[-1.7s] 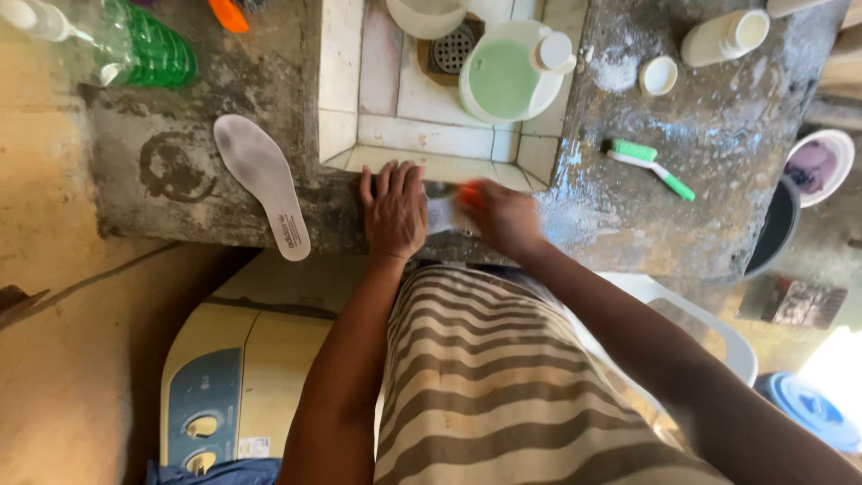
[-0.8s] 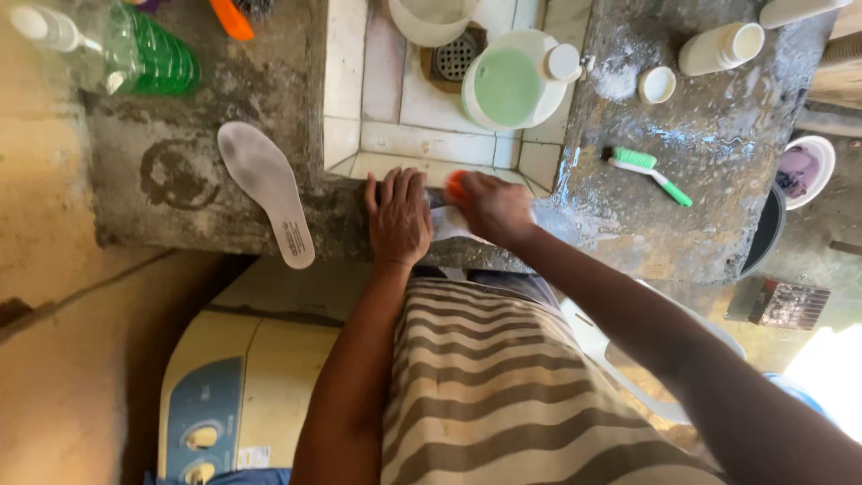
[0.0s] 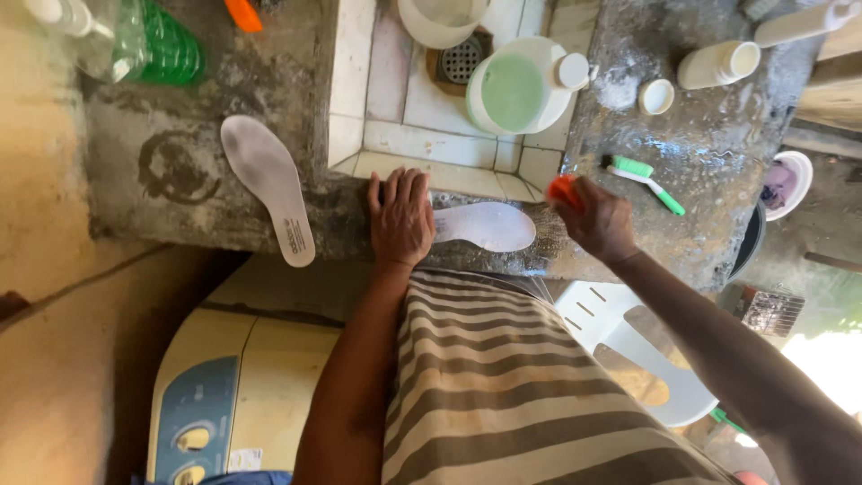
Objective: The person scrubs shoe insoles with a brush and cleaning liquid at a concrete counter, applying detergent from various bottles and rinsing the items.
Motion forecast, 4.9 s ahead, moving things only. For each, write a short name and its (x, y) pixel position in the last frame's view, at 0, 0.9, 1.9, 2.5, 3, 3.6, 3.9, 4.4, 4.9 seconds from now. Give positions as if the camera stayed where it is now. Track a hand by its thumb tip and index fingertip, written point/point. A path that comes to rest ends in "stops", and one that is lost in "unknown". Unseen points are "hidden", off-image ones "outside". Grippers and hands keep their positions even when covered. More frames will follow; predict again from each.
orange scrub brush: (564, 194) (511, 104) (529, 216) (468, 206) (453, 216) (529, 235) (489, 226) (625, 245) (633, 236)
white shoe insole: (458, 224) (458, 224) (458, 224) (458, 224) (458, 224) (458, 224) (458, 224) (505, 224) (505, 186)
left hand: (427, 199)/(424, 174) (433, 200)/(425, 178) (430, 196)/(425, 172) (426, 193)/(421, 172) (424, 201)/(419, 179) (424, 199)/(420, 178) (420, 193)/(417, 173) (496, 230)/(496, 187) (489, 166)/(481, 153)
right hand: (548, 199)/(559, 192) (502, 74)/(501, 62) (508, 224)/(513, 211) (473, 225)/(475, 207) (461, 232)/(468, 212) (505, 246)/(508, 226) (479, 243)/(481, 223) (637, 229)/(631, 238) (643, 224)/(637, 236)

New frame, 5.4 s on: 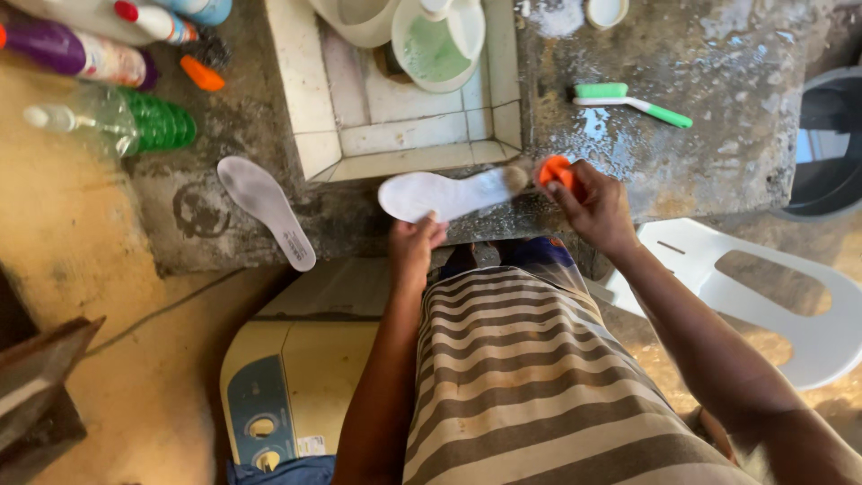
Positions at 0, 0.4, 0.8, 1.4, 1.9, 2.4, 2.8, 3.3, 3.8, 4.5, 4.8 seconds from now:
orange scrub brush: (559, 176) (509, 220) (498, 213) (509, 212) (529, 209) (555, 185) (490, 210) (525, 202) (531, 182) (471, 198) (475, 189)
white shoe insole: (451, 194) (459, 234) (450, 235) (451, 233) (450, 233) (457, 229) (448, 226) (456, 218) (460, 217) (452, 205) (454, 205)
left hand: (434, 212)/(428, 209) (422, 238)/(397, 242) (415, 238)/(396, 240) (421, 236)/(395, 240) (421, 235)/(396, 240) (420, 231)/(400, 230) (408, 209)/(394, 210) (402, 199)/(391, 200) (402, 195)/(393, 197) stops
right hand: (552, 188)/(562, 187) (498, 233)/(507, 209) (492, 228)/(501, 204) (508, 232)/(501, 212) (512, 221)/(514, 203) (531, 200)/(546, 185) (484, 218)/(482, 199) (495, 218)/(499, 198) (507, 206)/(510, 178) (478, 219)/(474, 193) (487, 211)/(490, 193)

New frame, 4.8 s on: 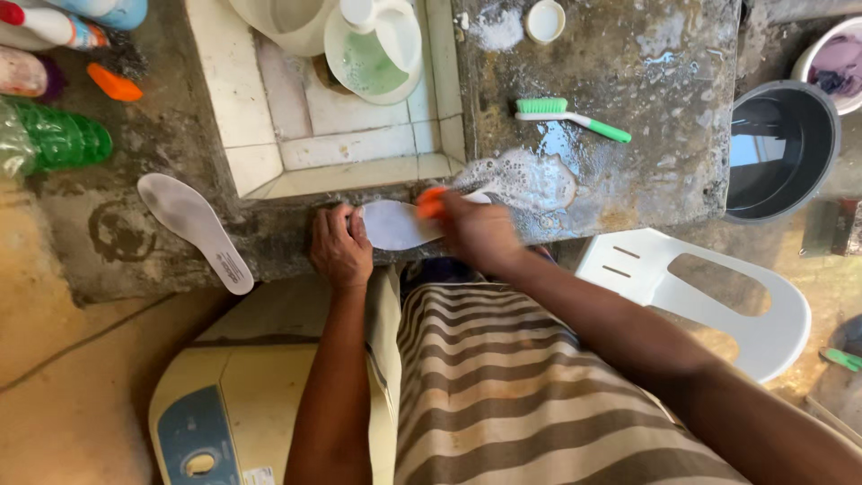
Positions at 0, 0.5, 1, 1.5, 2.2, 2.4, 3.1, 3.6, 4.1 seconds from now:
orange scrub brush: (434, 203) (560, 182) (440, 231) (375, 208) (380, 194) (389, 196) (380, 194) (360, 199) (377, 204)
white shoe insole: (414, 222) (423, 221) (417, 229) (453, 209) (372, 210) (376, 209) (457, 198) (454, 200) (462, 198)
left hand: (359, 209)/(349, 211) (354, 210)/(347, 211) (381, 229)/(360, 229) (406, 238)/(363, 232) (398, 222)/(357, 228) (406, 220)/(361, 224) (412, 229)/(362, 231) stops
right hand: (447, 225)/(449, 206) (552, 184)/(575, 181) (438, 241)/(448, 215) (387, 221)/(395, 200) (384, 214)/(382, 193) (389, 205)/(393, 183) (382, 211)/(391, 190) (373, 212)/(378, 190) (387, 222)/(387, 203)

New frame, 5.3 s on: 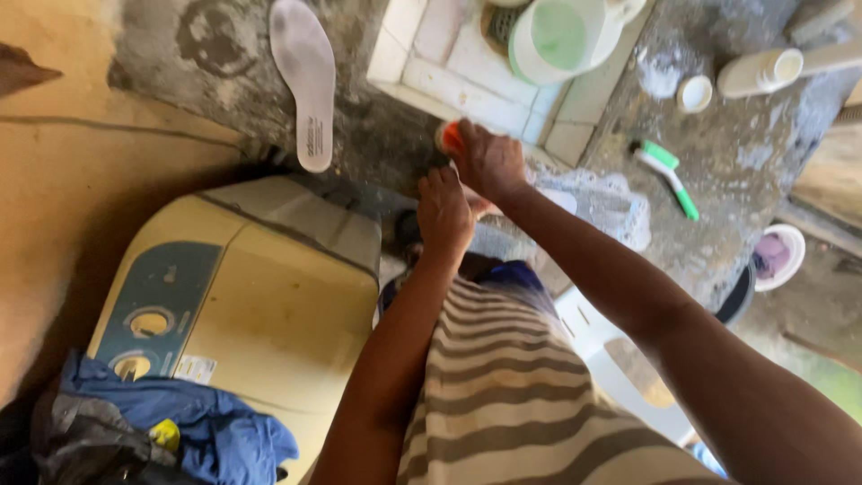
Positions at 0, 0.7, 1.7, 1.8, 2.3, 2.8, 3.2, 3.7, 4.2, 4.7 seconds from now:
orange scrub brush: (453, 139) (505, 189) hidden hidden hidden hidden (541, 196) (561, 221) (563, 218) (615, 227)
white shoe insole: (551, 199) (484, 176) (513, 191) (514, 192) (513, 184) (517, 189) (510, 188) (513, 204) (510, 199) (509, 195)
left hand: (479, 203)/(452, 181) (486, 200)/(446, 178) (499, 204)/(453, 180) (500, 205)/(453, 180) (500, 202)/(450, 176) (503, 202)/(457, 176) (498, 203)/(455, 177) (493, 207)/(450, 173) (487, 210)/(448, 179) (484, 207)/(450, 180)
right hand: (459, 162)/(473, 147) (491, 194)/(506, 178) (542, 43)/(553, 22) (541, 44)/(549, 19) (550, 33)/(557, 13) unknown

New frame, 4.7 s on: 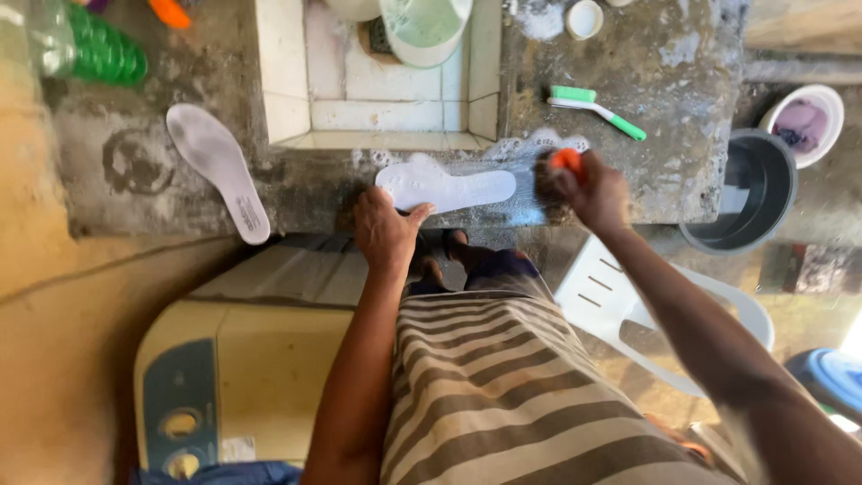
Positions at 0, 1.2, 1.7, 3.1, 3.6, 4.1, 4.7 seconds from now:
orange scrub brush: (566, 166) (439, 184) (490, 167) (579, 214) (617, 221) (562, 176) (514, 176)
white shoe insole: (446, 187) (430, 181) (437, 181) (461, 171) (486, 148) (511, 182) (484, 185)
left hand: (428, 209)/(385, 200) (407, 189)/(377, 170) (405, 187)/(373, 170) (478, 185)/(469, 157) (467, 126)/(459, 132) (451, 197)/(428, 192) (442, 193)/(416, 192)
right hand: (555, 173)/(570, 173) (448, 196)/(455, 179) (473, 202)/(490, 169) (592, 195)/(585, 207) (627, 205)/(622, 216) (558, 184)/(567, 187) (500, 188)/(506, 172)

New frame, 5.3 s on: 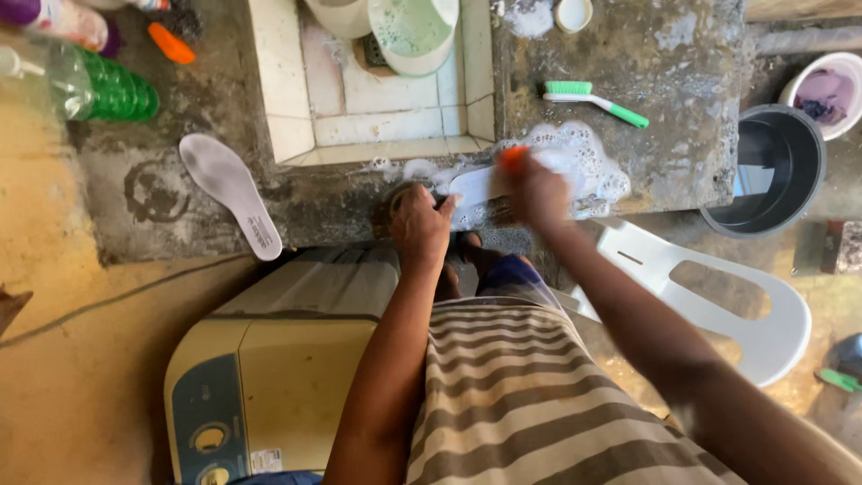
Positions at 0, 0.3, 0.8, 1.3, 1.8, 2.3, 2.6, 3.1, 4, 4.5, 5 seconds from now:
orange scrub brush: (515, 160) (575, 145) (579, 151) (617, 141) (527, 158) (568, 156) (478, 171) (500, 166) (526, 158) (558, 157) (578, 144)
white shoe insole: (490, 182) (512, 173) (514, 174) (519, 175) (508, 176) (507, 178) (532, 174) (551, 171) (487, 173) (500, 177) (504, 168)
right hand: (502, 180)/(518, 164) (551, 189)/(577, 146) (555, 161)/(575, 155) (597, 151)/(620, 153) (517, 176)/(527, 162) (550, 171)/(568, 164) (475, 191)/(471, 173) (487, 191)/(480, 176) (502, 183)/(500, 173) (520, 173)/(523, 163) (544, 155)/(550, 151)

